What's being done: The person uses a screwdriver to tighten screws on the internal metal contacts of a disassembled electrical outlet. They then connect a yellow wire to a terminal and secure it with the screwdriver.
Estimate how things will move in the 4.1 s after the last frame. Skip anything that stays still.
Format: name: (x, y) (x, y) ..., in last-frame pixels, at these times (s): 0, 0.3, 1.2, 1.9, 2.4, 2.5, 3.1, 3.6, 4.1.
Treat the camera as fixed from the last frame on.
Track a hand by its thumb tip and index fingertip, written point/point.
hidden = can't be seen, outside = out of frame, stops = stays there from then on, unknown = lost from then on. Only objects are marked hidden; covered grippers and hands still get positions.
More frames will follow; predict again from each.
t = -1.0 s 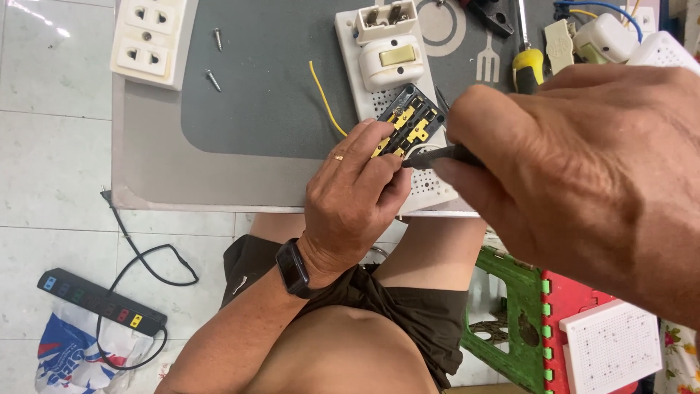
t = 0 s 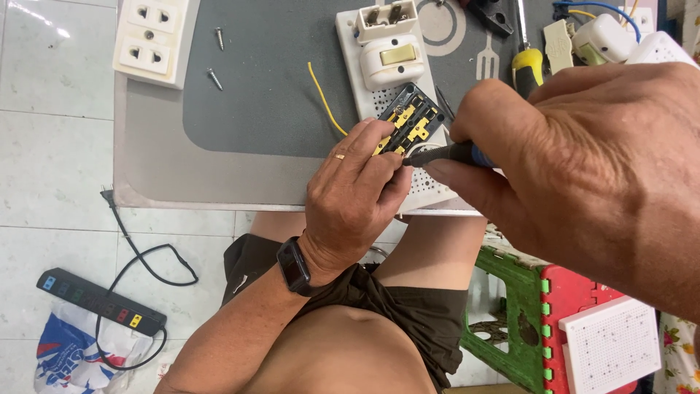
black outlet base with brass contacts: (405, 126) (405, 125) (429, 149) (443, 168) (477, 172) (480, 168) (507, 167) (483, 169) (469, 178)
blue-capped black screwdriver: (459, 153) (460, 153) hidden (523, 267) (583, 258) (587, 259) (619, 246) (528, 249) (527, 239)
short white wire: (422, 147) (422, 147) (422, 147) (397, 158) (431, 169) (436, 165) (460, 153) (400, 165) (371, 130)
left hand: (398, 155)/(394, 162) (398, 154)/(393, 163) (364, 202)/(357, 186) (416, 189)/(452, 124) (446, 197)/(478, 146) (451, 193)/(487, 148) (462, 186)/(539, 153) (449, 197)/(507, 160) (449, 216)/(446, 137)
right hand: (428, 159)/(497, 134) (432, 154)/(504, 138) outside/(559, 347) (486, 258)/(525, 222) (534, 233)/(527, 217) (534, 231)/(531, 208) (546, 201)/(550, 182) (484, 201)/(501, 201) (468, 216)/(480, 176)

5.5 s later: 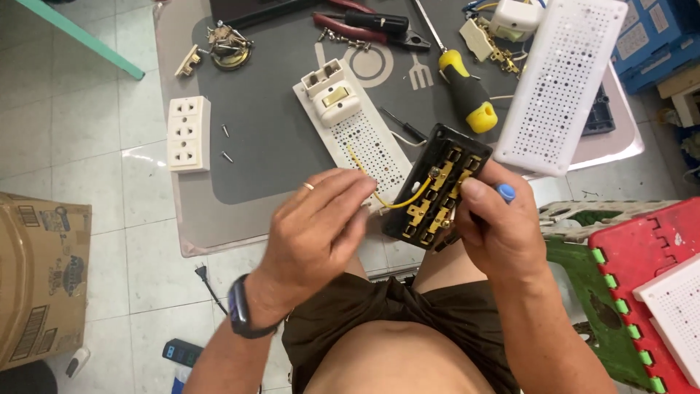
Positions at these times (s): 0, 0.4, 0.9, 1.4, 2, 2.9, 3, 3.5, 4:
black outlet base with brass contacts: (437, 188) (450, 189) (449, 194) (449, 194) (435, 202) (417, 237) (389, 270) (330, 210) (303, 115)
blue-capped black screwdriver: (492, 202) (504, 210) (506, 214) (504, 210) (493, 209) (479, 221) (447, 249) (459, 232) (482, 215)
short yellow wire: (389, 205) (400, 191) (412, 172) (436, 168) (434, 192) (401, 218) (371, 199) (355, 192) (330, 150)
short white wire: hidden hidden hidden hidden hidden hidden hidden (373, 224) (362, 140)
left hand: (365, 204)/(371, 181) (392, 205)/(392, 199) (413, 185)/(409, 187) (443, 188)/(433, 186) (397, 207)/(412, 165) (394, 318)/(367, 196) (406, 332)/(391, 223) (349, 272)/(324, 157) (313, 164)/(296, 65)
right hand: (470, 184)/(445, 169) (479, 190)/(462, 180) (475, 193)/(458, 182) (468, 194)/(451, 178) (470, 186)/(433, 167) (431, 224)/(415, 194) (401, 252)/(390, 224) (411, 226)/(396, 204) (443, 196)/(442, 180)

